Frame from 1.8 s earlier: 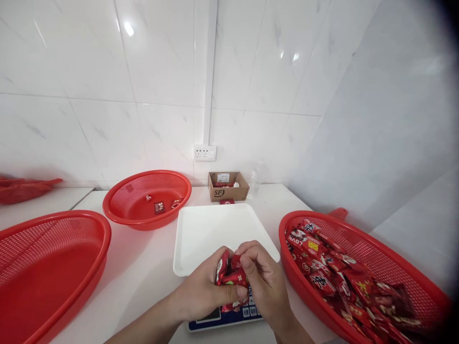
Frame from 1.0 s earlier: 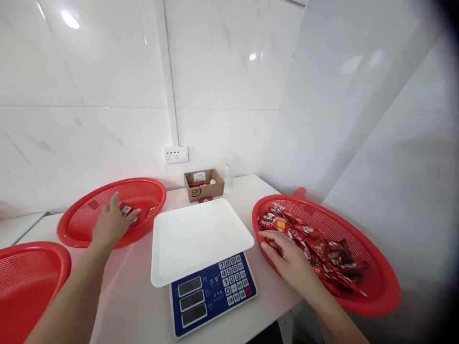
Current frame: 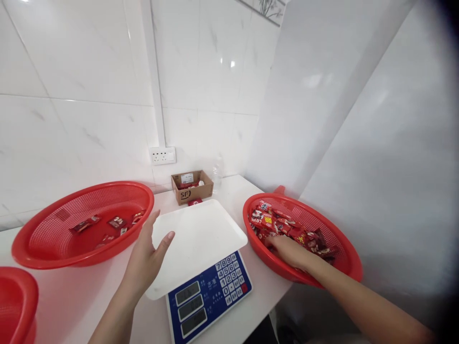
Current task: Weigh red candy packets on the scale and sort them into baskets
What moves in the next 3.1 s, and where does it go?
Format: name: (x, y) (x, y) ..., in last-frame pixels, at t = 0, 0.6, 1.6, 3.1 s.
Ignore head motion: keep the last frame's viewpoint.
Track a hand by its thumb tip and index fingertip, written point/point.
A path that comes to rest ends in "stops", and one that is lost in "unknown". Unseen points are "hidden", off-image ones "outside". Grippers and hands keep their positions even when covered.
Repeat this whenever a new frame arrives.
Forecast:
red candy packet with black character: hidden (242, 223) (218, 229) (191, 235)
left hand: (170, 229)/(158, 210) (185, 241)/(179, 220) (182, 259)/(185, 248) (189, 249)/(182, 242)
right hand: (272, 245)/(267, 248) (245, 213)/(239, 210) (214, 232)/(210, 227) (187, 233)/(192, 244)

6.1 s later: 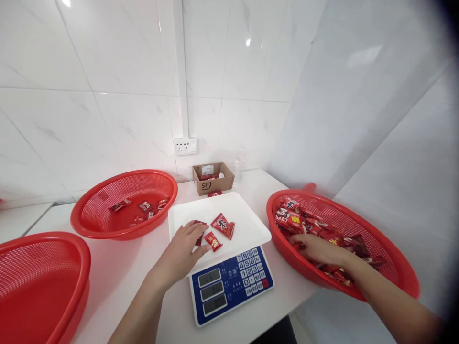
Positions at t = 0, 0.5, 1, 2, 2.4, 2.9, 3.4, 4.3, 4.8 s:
orange-red candy packets: hidden (267, 222) (226, 223) (221, 218) (212, 220) stops
left hand: (208, 244)/(210, 227) (218, 262)/(221, 246) (215, 254)/(214, 235) (208, 242)/(207, 229) (213, 251)/(211, 229) (207, 250)/(204, 228) (206, 245)/(207, 225) (207, 247)/(210, 228) (215, 253)/(210, 225)
right hand: (301, 255)/(290, 253) (264, 226)/(262, 221) (223, 227)/(222, 224) (215, 221)/(214, 214) (229, 216)/(224, 209) (227, 243)/(219, 228) (231, 244)/(225, 226) (218, 230)/(214, 219) (220, 246)/(216, 220)

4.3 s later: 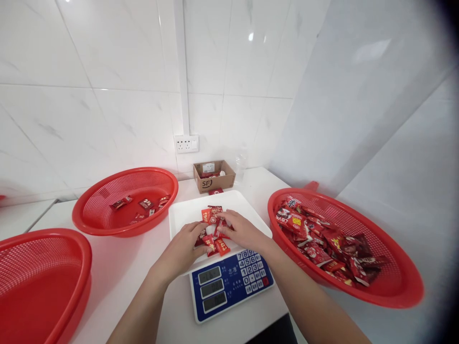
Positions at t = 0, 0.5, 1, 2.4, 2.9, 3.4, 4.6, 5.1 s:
red plastic basket: (125, 202) (125, 202) (125, 202) (125, 202) (125, 202) (125, 202) hidden outside
red plastic basket: (35, 287) (35, 287) (35, 287) (35, 287) (35, 287) (35, 287) (35, 287) (80, 218)
red candy packet with black character: (221, 227) (226, 231) (226, 230) (228, 235) stops
left hand: (207, 245)/(210, 226) (215, 251)/(210, 223) (219, 252)/(213, 221) (183, 250)/(177, 222) unknown
right hand: (218, 228)/(214, 217) (220, 244)/(216, 218) (215, 241)/(213, 214) (247, 241)/(239, 222) (251, 251)/(242, 238) stops

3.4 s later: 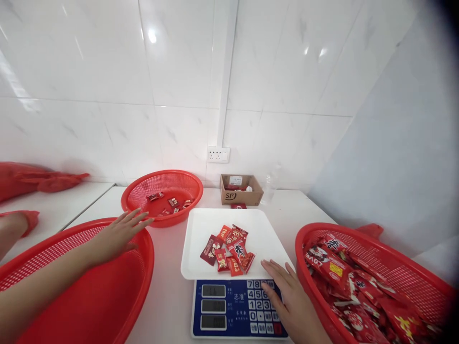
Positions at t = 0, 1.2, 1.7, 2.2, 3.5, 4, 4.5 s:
red plastic basket: (162, 197) hidden (78, 201) (78, 201) (78, 201) (69, 201) (68, 203)
red plastic basket: (77, 285) (77, 285) (112, 230) (148, 174) (163, 194) stops

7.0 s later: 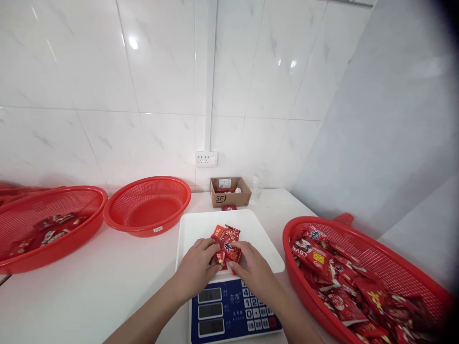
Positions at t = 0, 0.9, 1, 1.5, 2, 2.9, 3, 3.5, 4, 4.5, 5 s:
dark red candy packet: hidden (216, 252) (215, 252) (193, 233) (185, 225) (171, 209) stops
red candy packet with black character: (232, 250) (233, 252) (233, 252) (234, 250) (235, 250) (249, 240) (249, 240) (248, 235) (234, 237) (239, 238) (229, 249)
small red candy packet: hidden hidden (220, 257) (195, 228) hidden hidden hidden hidden hidden hidden hidden
orange-red candy packets: (224, 234) (224, 234) (224, 234) (224, 234) (224, 234) (229, 233) (226, 228) (226, 240) (230, 251) (223, 246) (221, 243)
left hand: (217, 264)/(224, 252) (216, 259)/(226, 246) (215, 258)/(225, 248) (197, 229)/(193, 225) (172, 205)/(168, 197) (228, 239)/(233, 233) (225, 233)/(228, 230) (225, 236)/(228, 236) (228, 238)/(235, 239) (222, 236)/(228, 236) (225, 238)/(225, 235)
right hand: (233, 261)/(230, 245) (240, 262)/(228, 246) (244, 264)/(229, 247) (245, 263)/(232, 246) (243, 260)/(233, 244) (248, 244)/(249, 234) (248, 244)/(249, 234) (246, 241)/(249, 230) (236, 243)/(236, 233) (243, 247)/(240, 234) (240, 267)/(229, 239)

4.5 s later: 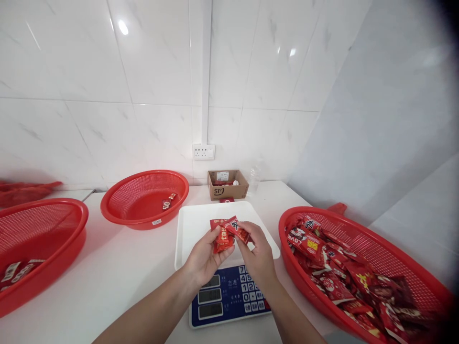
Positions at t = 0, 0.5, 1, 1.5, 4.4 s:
red candy packet with black character: (237, 228) (227, 239) (226, 240) (227, 242) hidden
orange-red candy packets: (221, 236) (219, 232) (219, 234) (218, 234) (147, 208)
left hand: (220, 227)/(225, 227) (222, 228)/(223, 226) (226, 233)/(225, 227) (224, 235)/(224, 230) (217, 238)/(216, 222)
right hand: (241, 236)/(237, 224) (238, 255)/(227, 229) (231, 242)/(231, 242) (232, 243)/(231, 251) (310, 265)/(303, 253)

